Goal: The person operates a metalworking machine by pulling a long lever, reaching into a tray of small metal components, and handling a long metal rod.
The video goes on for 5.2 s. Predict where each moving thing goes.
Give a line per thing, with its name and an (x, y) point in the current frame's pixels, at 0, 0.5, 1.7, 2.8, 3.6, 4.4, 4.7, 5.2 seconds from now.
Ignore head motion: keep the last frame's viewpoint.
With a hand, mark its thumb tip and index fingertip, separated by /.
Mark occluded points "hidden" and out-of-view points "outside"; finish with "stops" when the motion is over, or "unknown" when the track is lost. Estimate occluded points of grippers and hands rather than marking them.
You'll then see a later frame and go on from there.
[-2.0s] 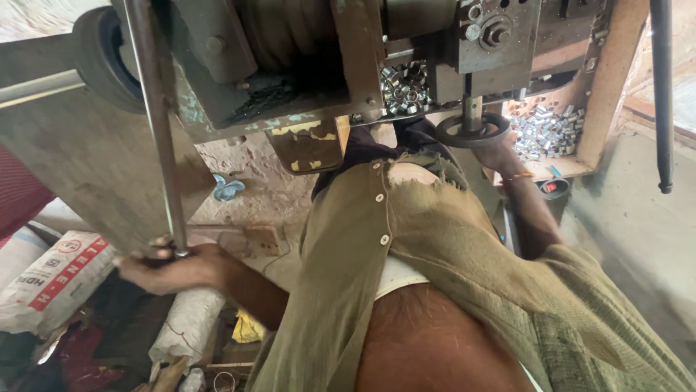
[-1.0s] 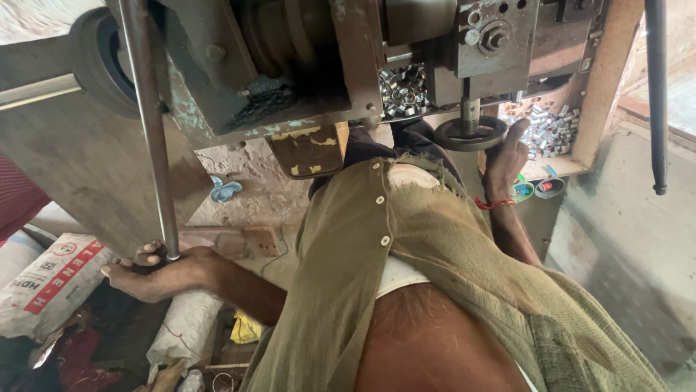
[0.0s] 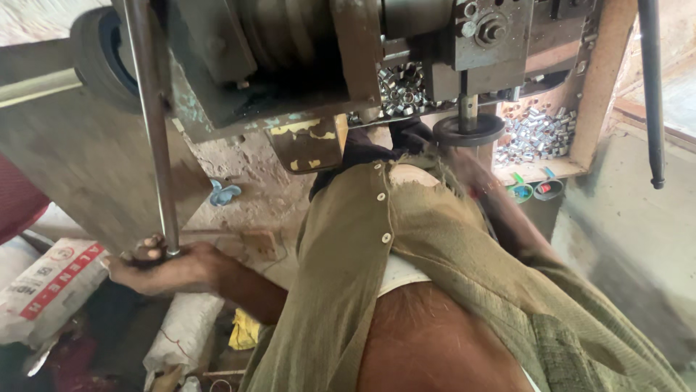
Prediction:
left hand: (119, 270)/(122, 248) (117, 274)/(128, 257) (114, 272)/(134, 259) (114, 276)/(133, 263) (113, 275)/(134, 263) (117, 275)/(128, 257) (128, 273)/(142, 263) (111, 278)/(132, 261)
right hand: (441, 148)/(441, 129) (462, 155)/(466, 137) (474, 134)/(468, 146) (481, 149)/(468, 154) (529, 122)/(490, 123) (486, 144)/(472, 148) (461, 136)/(451, 131) (463, 131)/(458, 125)

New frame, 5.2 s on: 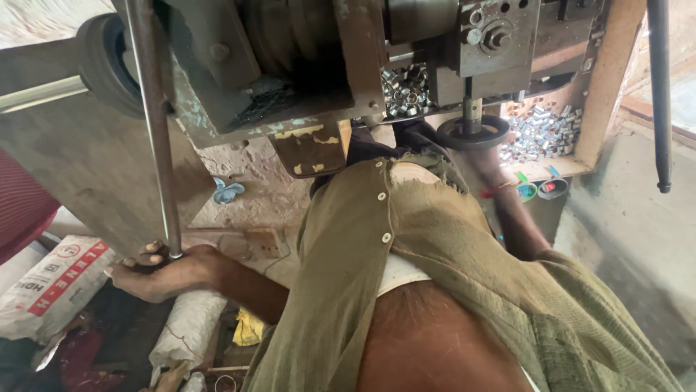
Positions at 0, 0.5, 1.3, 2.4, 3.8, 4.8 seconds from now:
left hand: (113, 276)/(135, 259) (115, 275)/(137, 261) (117, 272)/(134, 255) (116, 273)/(133, 257) (135, 275)/(150, 264) (114, 275)/(135, 266)
right hand: (467, 132)/(462, 126) (533, 123)/(490, 121) (502, 136)/(490, 136) (464, 149)/(463, 132) (471, 140)/(460, 136) (534, 125)/(492, 126)

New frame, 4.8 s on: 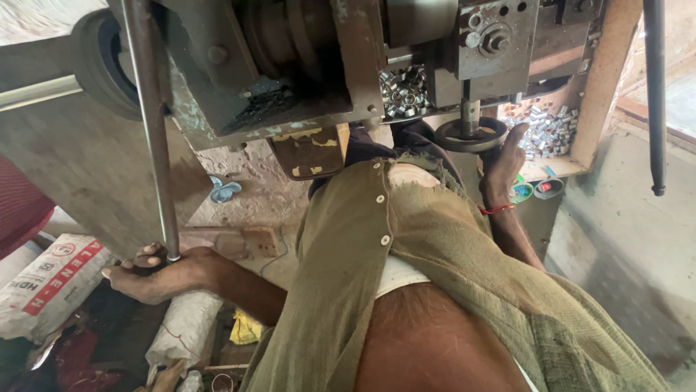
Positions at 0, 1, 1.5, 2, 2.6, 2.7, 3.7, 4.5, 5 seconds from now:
left hand: (108, 278)/(130, 268) (114, 274)/(126, 261) (109, 275)/(128, 261) (109, 279)/(131, 268) (113, 279)/(135, 268) (114, 280)/(134, 267) (112, 279)/(131, 265) (114, 280)/(134, 264) (123, 281)/(132, 256)
right hand: (529, 125)/(487, 125) (438, 143)/(431, 138) (466, 159)/(468, 133) (507, 126)/(484, 122) (490, 134)/(473, 132) (456, 141)/(458, 134) (482, 144)/(477, 132) (531, 123)/(488, 140) (452, 133)/(453, 135)

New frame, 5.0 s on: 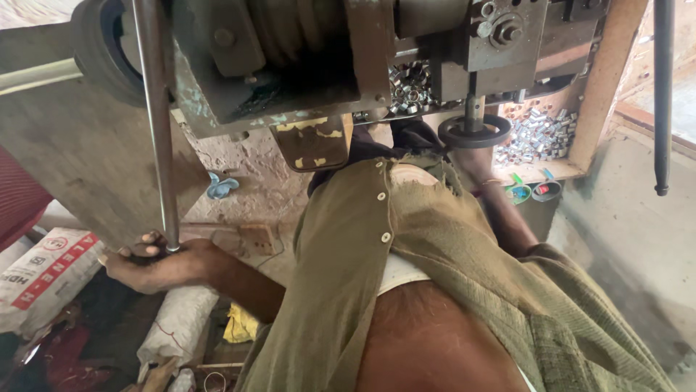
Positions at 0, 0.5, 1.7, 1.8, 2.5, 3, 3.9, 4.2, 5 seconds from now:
dark metal handwheel: (474, 131) (469, 132) (471, 132) (470, 132) (471, 131) (473, 133) (473, 130) (473, 129) (456, 124)
left hand: (118, 272)/(128, 246) (163, 243)/(137, 263) (106, 270)/(132, 259) (106, 270)/(131, 258) (111, 265)/(127, 253) (109, 269)/(122, 247) (109, 272)/(128, 251) (110, 266)/(125, 250) (117, 251)/(140, 234)
right hand: (452, 133)/(453, 135) (467, 135)/(460, 130) (528, 122)/(487, 131) (529, 121)/(490, 131) (440, 154)/(443, 136) (449, 155)/(449, 133) (530, 118)/(488, 129) (485, 133)/(465, 140) (450, 151)/(444, 152)

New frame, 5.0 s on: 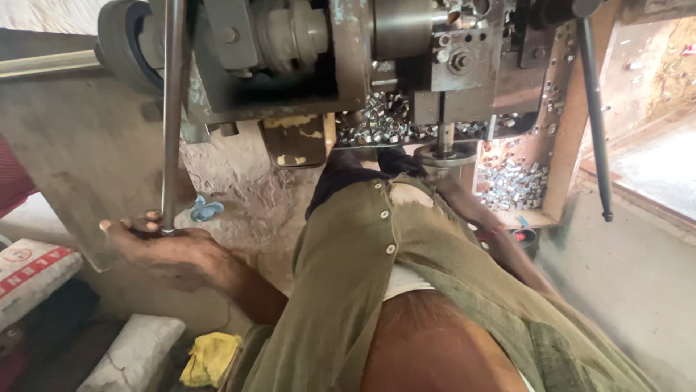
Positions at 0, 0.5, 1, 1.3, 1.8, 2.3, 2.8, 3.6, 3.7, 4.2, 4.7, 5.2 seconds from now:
long steel lever: (172, 107) (194, 116) (210, 121) (217, 108) (223, 105) (227, 109) (227, 106) (227, 106) (227, 104) (227, 102) (227, 112) (225, 109)
dark metal handwheel: (445, 156) (429, 146) (429, 156) stops
left hand: (102, 232)/(130, 221) (205, 199)/(197, 188) (233, 186)/(213, 163) (239, 178)/(223, 161) (242, 177)/(230, 163) (243, 175)/(230, 163) (245, 173)/(231, 162) (244, 177)/(231, 164) (245, 175)/(232, 164) (247, 179)/(231, 171) stops
right hand: (437, 185)/(431, 188) (441, 165)/(449, 160) (478, 88)/(503, 49) (474, 34)/outside outside outside (445, 0)/outside outside outside outside outside outside

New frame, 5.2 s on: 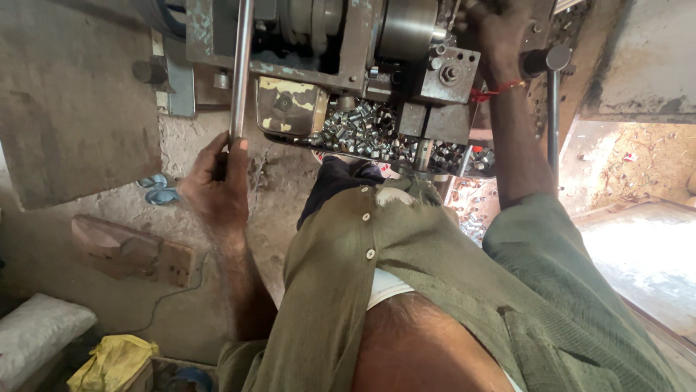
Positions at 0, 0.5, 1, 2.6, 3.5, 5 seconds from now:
long steel lever: (241, 65) (243, 48) (239, 61) (240, 85) (230, 67) (246, 77)
left hand: (241, 144)/(225, 132) (239, 144)/(225, 132) (239, 148)/(222, 136) (241, 174)/(228, 164) (235, 164)/(224, 156) (259, 159)/(248, 129)
right hand: (465, 7)/outside outside outside (473, 53)/(478, 57) (498, 146)/(500, 134) (363, 100)/(364, 84)

